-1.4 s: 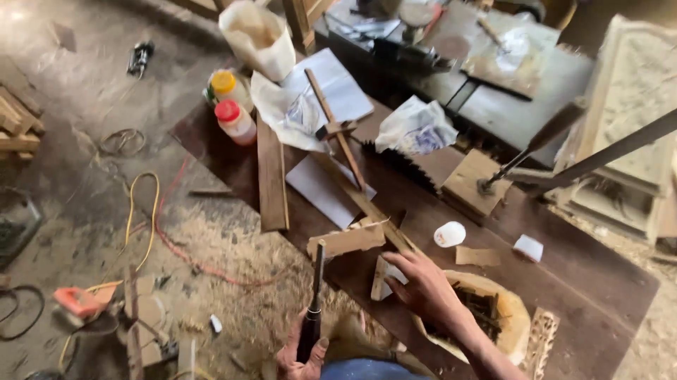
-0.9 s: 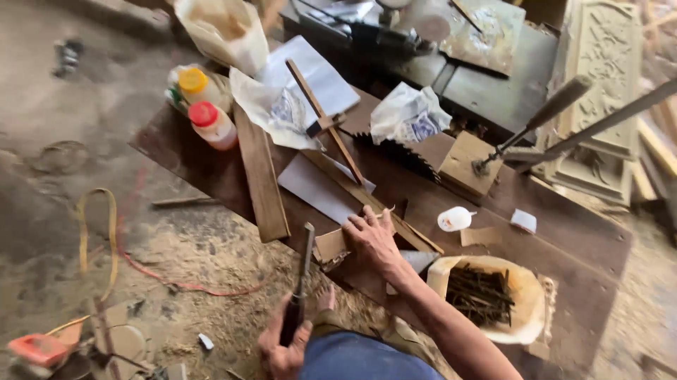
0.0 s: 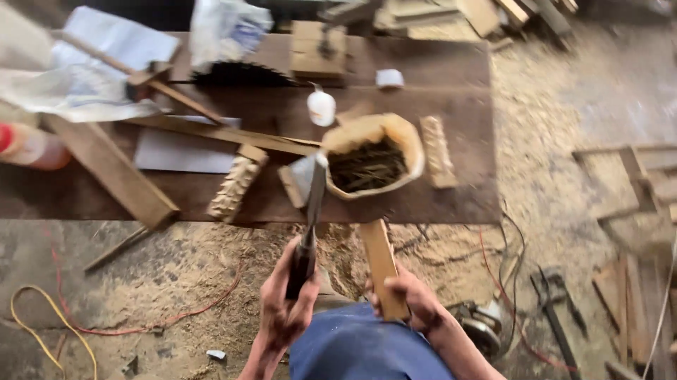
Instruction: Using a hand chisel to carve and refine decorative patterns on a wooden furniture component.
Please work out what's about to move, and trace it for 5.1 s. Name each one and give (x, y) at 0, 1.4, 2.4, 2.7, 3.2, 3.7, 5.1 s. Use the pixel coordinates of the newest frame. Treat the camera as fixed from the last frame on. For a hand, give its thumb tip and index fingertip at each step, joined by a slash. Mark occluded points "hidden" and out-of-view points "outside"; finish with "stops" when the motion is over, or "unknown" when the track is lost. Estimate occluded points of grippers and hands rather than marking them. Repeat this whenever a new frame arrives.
dark-handled hand chisel: (309, 230) (379, 299) (380, 296) (382, 295) (375, 303) (379, 289) (381, 279)
carved wooden piece with flat back: (384, 269) (403, 270) (403, 268) (404, 267) (403, 266) (403, 266) (399, 262)
left hand: (316, 275)/(304, 239) (370, 341)/(363, 307) (375, 332)/(368, 300) (376, 330)/(370, 298) (369, 340)/(361, 313) (374, 323)/(368, 294) (376, 322)/(368, 290)
right hand: (385, 286)/(373, 270) (408, 265)/(406, 247) (408, 264)/(405, 247) (410, 264)/(406, 248) (408, 264)/(405, 248) (408, 265)/(404, 249) (402, 260)/(398, 243)

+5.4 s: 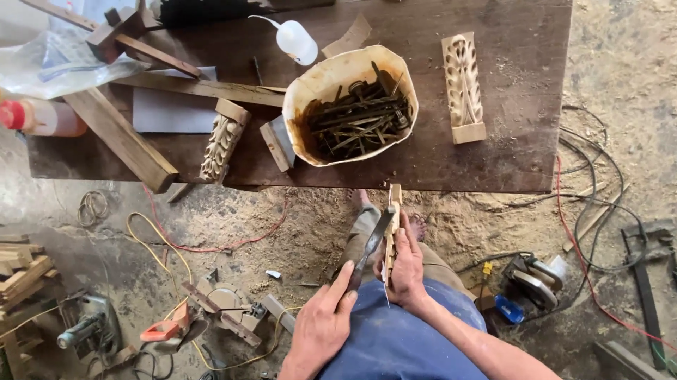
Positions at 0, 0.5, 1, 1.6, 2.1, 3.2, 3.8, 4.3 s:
dark-handled hand chisel: (365, 256) (371, 246) (360, 265) (372, 238) (363, 256) (361, 262) (366, 245) (360, 264)
left hand: (352, 297)/(350, 263) (359, 286)/(356, 253) (346, 309)/(344, 274) (363, 277)/(359, 244) (350, 296)/(348, 262) (347, 304)/(346, 268) (355, 283)/(351, 250) (346, 307)/(346, 271)

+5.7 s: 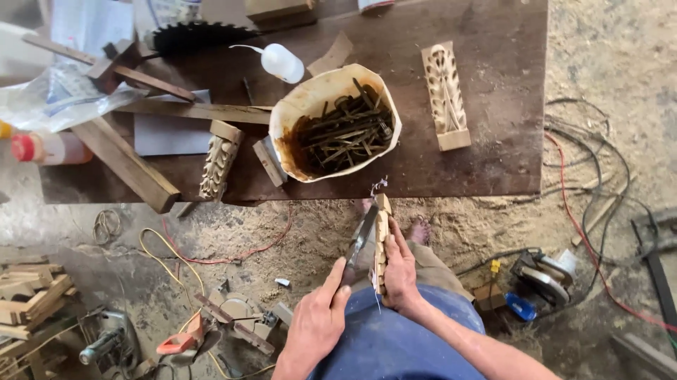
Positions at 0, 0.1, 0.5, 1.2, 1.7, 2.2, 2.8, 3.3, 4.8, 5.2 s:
dark-handled hand chisel: (352, 253) (359, 237) (350, 230) (323, 279) (355, 278) (359, 267) (354, 278) (357, 276) (362, 256) (367, 235)
left hand: (345, 290)/(341, 259) (349, 275)/(346, 246) (343, 264)/(339, 236) (316, 314)/(309, 284) (342, 316)/(342, 283) (351, 300)/(348, 268) (342, 316)/(340, 282) (345, 314)/(344, 280) (353, 288)/(350, 260) (357, 264)/(357, 238)
right hand: (389, 235)/(390, 217) (388, 236)/(388, 218) (390, 236)/(394, 217) (400, 240)/(382, 245) (395, 227)/(387, 245) (397, 229)/(386, 240) (395, 228)/(381, 244) (397, 229)/(386, 254) (390, 227)/(392, 238) (390, 227)/(378, 241)

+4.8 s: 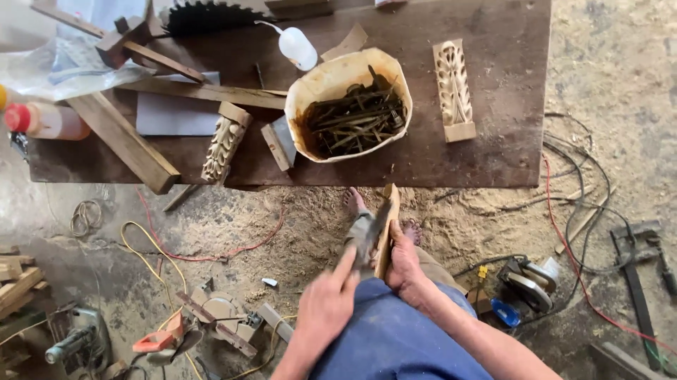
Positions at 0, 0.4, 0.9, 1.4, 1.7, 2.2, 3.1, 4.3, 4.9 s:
dark-handled hand chisel: (366, 243) (374, 221) (348, 235) (370, 237) (372, 232) (360, 215) (377, 231) (303, 262) (314, 261)
carved wooden piece with flat back: (387, 232) (387, 233) (388, 231) (391, 234) (391, 234) (399, 255) (401, 231) (492, 222) (473, 223)
left hand: (356, 273)/(354, 247) (363, 248)/(363, 225) (340, 262)/(337, 237) (359, 264)/(359, 236) (360, 260)/(359, 236) (350, 252)/(344, 224) (369, 260)/(366, 233) (298, 286)/(294, 266) (312, 289)/(304, 266)
right hand: (393, 219)/(393, 231) (392, 219)/(379, 233) (394, 217)/(380, 235) (396, 219)/(381, 239) (397, 220)/(383, 239) (400, 242)/(397, 254) (405, 217)/(398, 237) (477, 232)/(487, 218) (468, 240)/(476, 224)

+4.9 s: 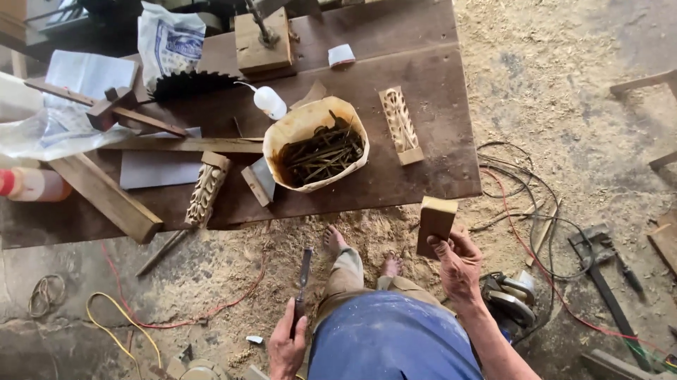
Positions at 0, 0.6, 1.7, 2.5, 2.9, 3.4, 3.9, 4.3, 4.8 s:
dark-handled hand chisel: (300, 293) (311, 279) (341, 277) (354, 251) (347, 269) (350, 255) (350, 260) (331, 277) (342, 328)
carved wooden piece with flat back: (435, 227) (444, 254) (370, 248) (368, 252) (369, 252) (369, 251) (368, 252) (375, 248) (377, 243)
left hand: (301, 322)/(290, 300) (312, 292)/(306, 271) (342, 319)/(331, 284) (352, 287)/(345, 259) (343, 302)/(337, 274) (345, 291)/(339, 264) (344, 296)/(338, 265) (324, 313)/(320, 283) (320, 378)/(321, 340)
right hand: (433, 242)/(438, 228) (462, 284)/(445, 240) (373, 243)/(372, 230) (375, 246)/(373, 233) (374, 245)/(370, 233) (374, 245)/(373, 232) (374, 244)/(372, 232) (379, 235)/(371, 246) (381, 232)/(368, 239)

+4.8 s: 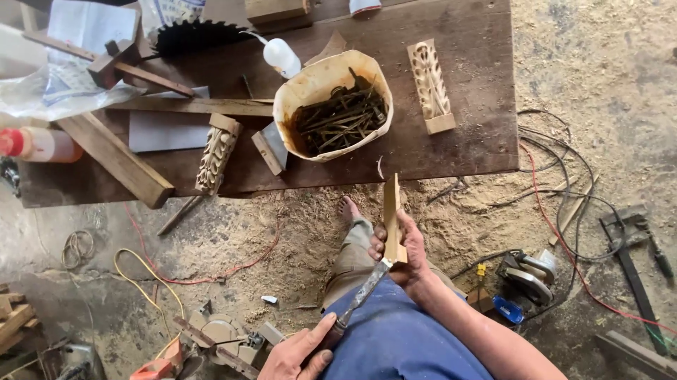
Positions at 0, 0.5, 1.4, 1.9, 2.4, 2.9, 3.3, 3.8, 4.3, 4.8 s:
dark-handled hand chisel: (352, 306) (359, 294) (367, 242) (327, 280) (344, 254) (354, 253) (358, 251) (359, 248) (360, 240) (364, 216)
carved wooden piece with flat back: (394, 221) (398, 216) (414, 215) (423, 220) (382, 224) stops
left hand: (328, 354)/(330, 316) (336, 335)/(341, 298) (385, 294)/(367, 252) (332, 320)/(319, 284) (339, 288)/(335, 257) (344, 294)/(341, 262) (349, 289)/(347, 257) (348, 286)/(345, 254) (348, 275)/(347, 244) (357, 249)/(356, 220)
right hand: (398, 210)/(384, 216) (406, 206)/(385, 212) (419, 212)/(414, 185) (436, 211)/(397, 212) (388, 209)/(377, 225) stops

